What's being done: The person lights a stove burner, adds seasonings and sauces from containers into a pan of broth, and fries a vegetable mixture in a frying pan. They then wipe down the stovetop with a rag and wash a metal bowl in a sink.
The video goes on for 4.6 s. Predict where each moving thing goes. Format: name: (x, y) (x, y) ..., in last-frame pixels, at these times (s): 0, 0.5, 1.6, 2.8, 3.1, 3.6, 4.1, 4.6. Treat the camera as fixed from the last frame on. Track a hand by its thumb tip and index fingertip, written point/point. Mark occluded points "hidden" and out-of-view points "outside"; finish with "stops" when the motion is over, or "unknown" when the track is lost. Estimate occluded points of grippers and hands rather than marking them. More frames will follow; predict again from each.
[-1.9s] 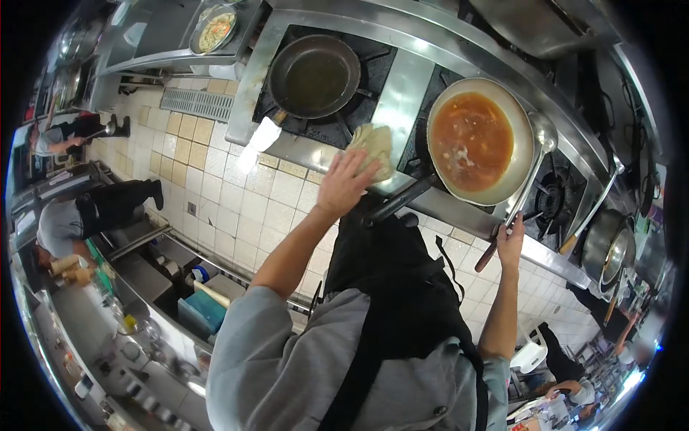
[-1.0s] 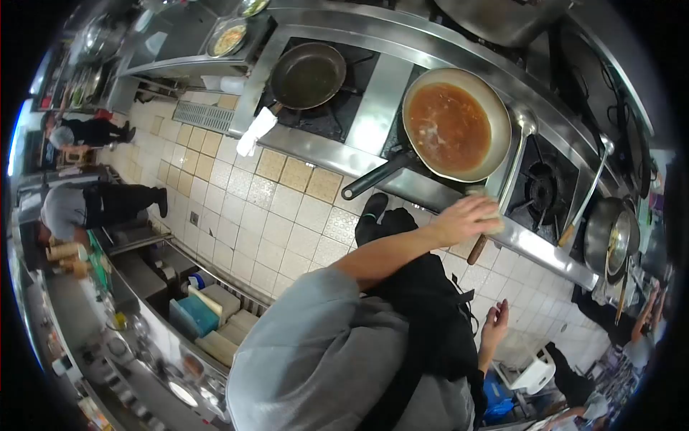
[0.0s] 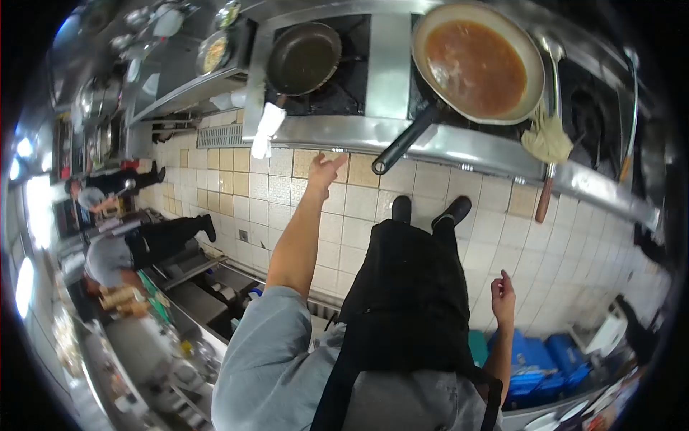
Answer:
steel mixing bowl: (214, 53) (214, 53) (214, 53) (214, 53) (214, 53) (214, 54) (213, 50) (266, 45)
battered vegetable mixture: (214, 54) (214, 54) (214, 54) (214, 54) (214, 54) (215, 55) (212, 52) (260, 49)
left hand: (345, 158)/(324, 157) (352, 147)/(349, 145) (344, 142)/(348, 145) (199, 189)/(207, 187) (193, 143)/(199, 141) (205, 68)/(210, 69) (197, 70)/(206, 64) (241, 51)/(251, 30)
right hand: (496, 282)/(503, 271) (460, 312)/(468, 303) (464, 299)/(472, 291) (478, 240)/(484, 226) (489, 242)/(495, 227) (403, 277)/(417, 268) (390, 254)/(407, 246) (343, 209)/(352, 191)

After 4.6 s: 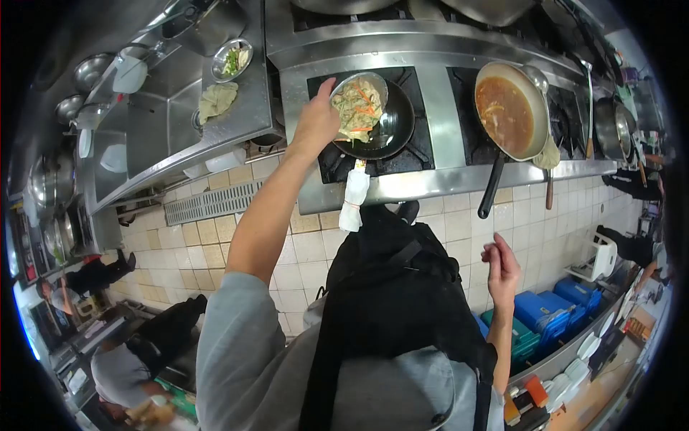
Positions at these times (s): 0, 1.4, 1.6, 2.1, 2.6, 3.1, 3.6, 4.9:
steel mixing bowl: (357, 105) (355, 78) (334, 70) (319, 73) (310, 71) (360, 86) (356, 87) (306, 65)
battered vegetable mixture: (356, 110) (357, 123) (358, 118) (360, 118) (348, 119) (355, 129) (355, 129) (354, 117)
left hand: (328, 110)/(331, 83) (325, 92)/(335, 59) (304, 84)/(306, 51) (290, 88)/(282, 64) (291, 89)/(286, 66) (331, 100)/(332, 74) (322, 97)/(322, 66) (287, 86)/(273, 61)
right hand: (493, 251)/(493, 237) (361, 116)/(353, 104) (372, 129)/(365, 117) (369, 133)/(358, 119) (368, 109)/(353, 97) (355, 102)/(337, 83) (360, 89)/(350, 75) (374, 114)/(361, 101)

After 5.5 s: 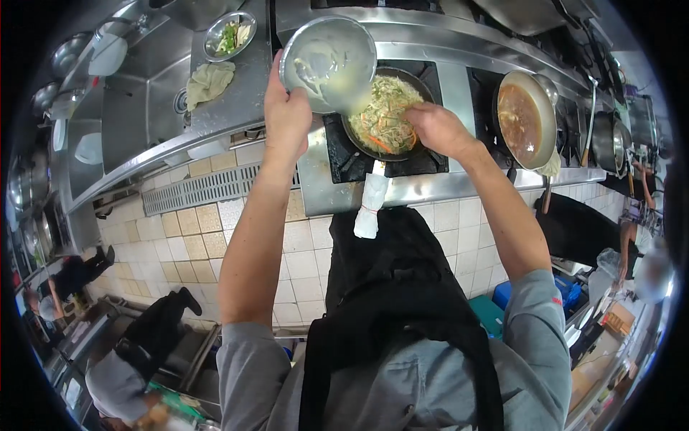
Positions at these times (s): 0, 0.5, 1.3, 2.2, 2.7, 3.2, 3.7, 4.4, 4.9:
olive-green rag: (210, 83) (210, 83) (210, 83) (210, 83) (210, 83) (210, 83) (214, 76) (337, 53) (327, 153)
steel mixing bowl: (328, 65) (357, 49) (275, 128) (375, 137) (461, 152) (452, 158) (475, 199) (472, 215) (478, 210)
left hand: (301, 90)/(289, 56) (322, 71)/(313, 27) (266, 166)/(252, 141) (356, 187)/(328, 154) (436, 190)/(403, 151) (420, 196)/(399, 148) (212, 80)/(184, 78) (324, 63)/(337, 45) (322, 178)/(329, 155)
right hand: (423, 130)/(406, 119) (421, 124)/(400, 111) (431, 104)/(417, 91) (473, 196)/(459, 173) (476, 197)/(470, 185) (458, 198)/(456, 185) (474, 232)/(474, 223) (472, 243)/(469, 236) (477, 238)/(474, 229)

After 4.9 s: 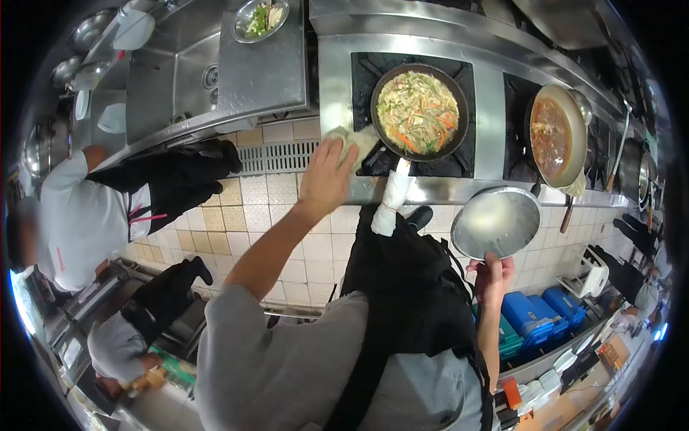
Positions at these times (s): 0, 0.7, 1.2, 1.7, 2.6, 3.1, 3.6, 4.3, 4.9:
olive-green rag: (353, 144) (421, 192) (520, 132) (474, 51) (338, 54) (338, 54) (338, 54) hidden hidden
steel mixing bowl: (496, 224) (533, 266) (546, 261) (547, 253) (544, 242) (419, 305) (255, 348) (204, 354) (210, 379)
left hand: (345, 171)/(354, 148) (431, 218)/(441, 200) (521, 145)/(541, 131) (498, 64)/(485, 54) (277, 212)/(272, 173) (369, 366)/(367, 364) (320, 387)/(319, 381) (285, 405)/(288, 399) (288, 400)/(295, 394)
right hand: (491, 252)/(490, 243) (526, 288)/(525, 282) (538, 282)/(538, 274) (540, 272)/(543, 261) (541, 271)/(541, 262) (447, 315)/(441, 309) (282, 352)/(286, 353) (213, 352)/(213, 352) (207, 375)/(208, 373)

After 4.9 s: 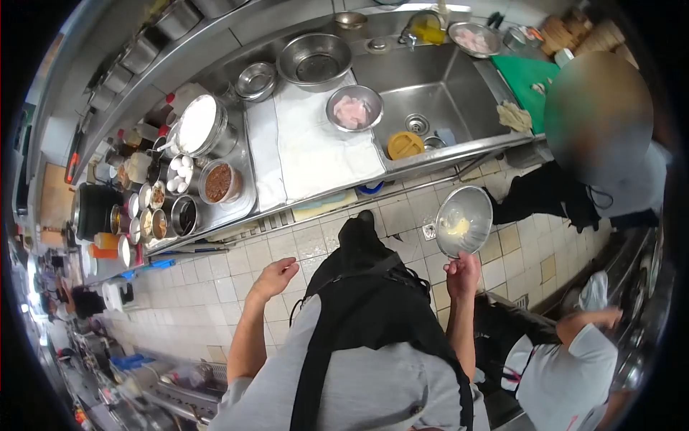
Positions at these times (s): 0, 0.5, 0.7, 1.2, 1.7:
steel mixing bowl: (464, 222) (468, 151) (464, 135) (457, 96) (465, 84)
left hand: (297, 266)/(293, 260) (305, 162)/(303, 158) (303, 136)/(303, 133) (397, 68)/(391, 66) (423, 56)/(406, 44)
right hand: (463, 252)/(461, 250) (467, 179)/(467, 183) (465, 165)/(464, 167) (467, 113)/(464, 116) (479, 96)/(475, 98)

